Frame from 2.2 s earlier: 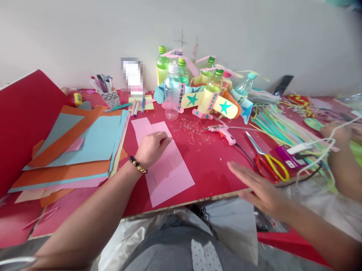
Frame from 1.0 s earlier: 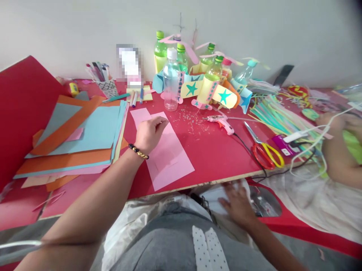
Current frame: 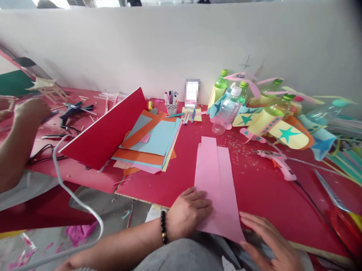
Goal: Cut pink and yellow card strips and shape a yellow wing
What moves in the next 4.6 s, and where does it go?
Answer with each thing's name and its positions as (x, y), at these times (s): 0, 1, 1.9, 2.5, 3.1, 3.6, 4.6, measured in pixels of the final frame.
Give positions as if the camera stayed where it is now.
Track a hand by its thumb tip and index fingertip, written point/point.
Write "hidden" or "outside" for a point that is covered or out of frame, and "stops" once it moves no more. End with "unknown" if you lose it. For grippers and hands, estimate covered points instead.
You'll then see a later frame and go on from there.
pink card sheets: (216, 183) (211, 174) (209, 155) (207, 163) (207, 158) stops
long yellow card sheet: (170, 154) (170, 154) (170, 154) (174, 137) (174, 133) (173, 130) (173, 137)
left hand: (209, 216)/(215, 209) (206, 213)/(213, 206) (164, 164)/(167, 163) (165, 157)/(165, 159) (157, 146)/(157, 149) (165, 151)/(168, 153) (164, 153)/(170, 147)
right hand: (247, 244)/(242, 225) (232, 186)/(233, 164) (225, 163)/(225, 145) (227, 170)/(224, 151) (226, 162)/(227, 151) (167, 143)/(166, 154) (166, 155)/(169, 160)

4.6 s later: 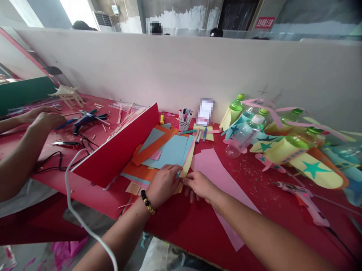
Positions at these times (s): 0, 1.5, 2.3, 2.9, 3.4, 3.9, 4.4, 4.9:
pink card sheets: (222, 182) (222, 182) (222, 182) (222, 182) (222, 182) (222, 182) (222, 182) (228, 189)
small notched yellow card: (204, 133) (204, 133) (212, 130) (215, 134) (217, 136) (212, 135) (236, 176) (282, 246)
long yellow card sheet: (188, 160) hidden hidden hidden (190, 178) stops
bunch of marker pens: (200, 135) (205, 130) hidden hidden (202, 147) (199, 138) (200, 136) (198, 139)
left hand: (178, 176)/(184, 170) (207, 133)/(201, 127) (207, 124)/(199, 119) unknown
right hand: (180, 179)/(183, 185) (213, 147)/(208, 144) (213, 146)/(208, 141) (214, 151)/(210, 150) (218, 152)/(213, 148) (217, 145)/(211, 141) (264, 197)/(251, 190) outside

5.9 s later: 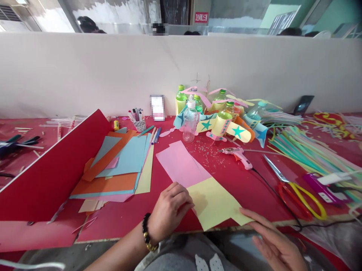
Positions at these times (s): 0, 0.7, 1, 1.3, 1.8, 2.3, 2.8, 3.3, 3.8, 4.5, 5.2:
pink card sheets: (184, 166) (184, 166) (184, 166) (184, 166) (187, 173) (179, 171) (176, 152) (186, 162) (178, 150) (166, 146) (166, 147)
small notched yellow card: (214, 203) (205, 196) (203, 202) (198, 204) (174, 206) (173, 205) (171, 203) (171, 203) (171, 203) (171, 203) (186, 210)
left hand: (192, 201)/(193, 204) (194, 220)/(198, 211) (187, 216)/(192, 219) (180, 216)/(186, 216) (149, 220)/(155, 218) (150, 221)/(154, 220) (149, 219)/(154, 219) (150, 220)/(154, 220) (150, 219)/(154, 220) (150, 219)/(154, 218) (165, 229)/(172, 225)
right hand: (255, 240)/(245, 221) (240, 237)/(231, 219) (236, 235)/(233, 231) (236, 215)/(232, 203) (210, 193)/(214, 181) (207, 180)/(207, 175) (198, 156)/(199, 150) (210, 164)/(208, 153) (196, 154)/(194, 148) (185, 154)/(186, 147) (204, 231)/(198, 214)

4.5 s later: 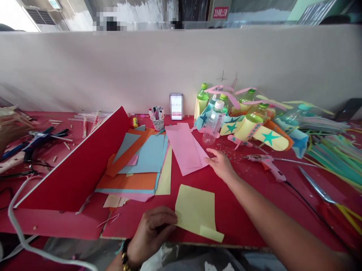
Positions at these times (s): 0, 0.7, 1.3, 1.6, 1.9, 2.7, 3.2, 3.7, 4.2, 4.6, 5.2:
small notched yellow card: (196, 212) (212, 221) (216, 210) (217, 208) (224, 215) (227, 235) (223, 230) (222, 220) stops
left hand: (174, 226)/(179, 226) (191, 240)/(198, 237) (191, 224)/(191, 204) (190, 225)/(186, 230) (195, 236)/(188, 213) (198, 259)/(204, 253) (201, 253)/(201, 241) (200, 223)/(192, 225) (199, 223)/(190, 226) (198, 221)/(190, 221) (198, 221)/(191, 218)
right hand: (207, 158)/(208, 151) (233, 249)/(225, 227) (232, 221)/(238, 229) (232, 220)/(237, 227) (242, 233)/(237, 231) (255, 251)/(246, 240) (247, 251)/(246, 247) (244, 231)/(249, 238) (242, 230)/(249, 238) (242, 226)/(250, 237) (240, 223)/(249, 235)

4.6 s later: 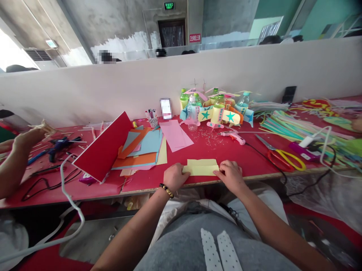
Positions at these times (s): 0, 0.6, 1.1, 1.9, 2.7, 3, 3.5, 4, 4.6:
small notched yellow card: (202, 168) (202, 168) (202, 165) (200, 165) (200, 167) (193, 165) (197, 162) stops
left hand: (187, 173)/(182, 174) (187, 172)/(182, 172) (201, 181)/(209, 172) (201, 188)/(208, 175) (191, 189)/(195, 176) (191, 186)/(190, 174) (199, 182)/(199, 173) stops
right hand: (215, 170)/(222, 176) (214, 169)/(220, 175) (213, 169)/(220, 174) (215, 185)/(210, 170) (228, 186)/(221, 170) (233, 189)/(227, 172) (207, 183)/(199, 175) (200, 170)/(203, 169) (207, 163)/(210, 163)

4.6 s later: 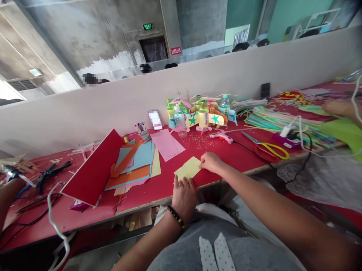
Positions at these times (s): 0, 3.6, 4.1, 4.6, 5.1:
small notched yellow card: (188, 169) (196, 168) stops
red and yellow scissors: (262, 145) hidden hidden hidden (234, 194)
left hand: (196, 187)/(191, 178) (209, 184)/(205, 174) stops

